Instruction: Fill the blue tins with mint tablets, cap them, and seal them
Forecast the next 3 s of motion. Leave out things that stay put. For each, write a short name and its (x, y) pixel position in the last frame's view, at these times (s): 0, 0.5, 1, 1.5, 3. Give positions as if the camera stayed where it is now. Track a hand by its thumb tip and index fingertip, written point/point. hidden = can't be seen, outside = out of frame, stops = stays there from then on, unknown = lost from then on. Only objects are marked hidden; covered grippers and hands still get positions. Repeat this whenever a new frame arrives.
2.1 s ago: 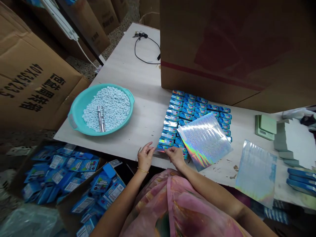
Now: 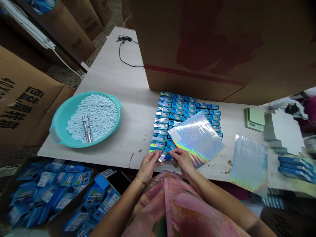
small holographic seal sticker: (162, 157) (174, 151) (179, 145) (182, 142) (169, 158)
bunch of blue tins: (158, 143) (158, 141) (129, 132) stops
bunch of blue tins: (161, 121) (161, 121) (161, 121) (144, 109) (142, 113)
left hand: (160, 154)/(161, 151) (167, 141)/(167, 131) (159, 124)/(159, 115) (151, 106)/(150, 99) (164, 155)/(162, 150)
right hand: (170, 151)/(170, 152) (178, 153)/(178, 154) (184, 146)/(183, 148) (189, 143)/(187, 146) (174, 157)/(173, 159)

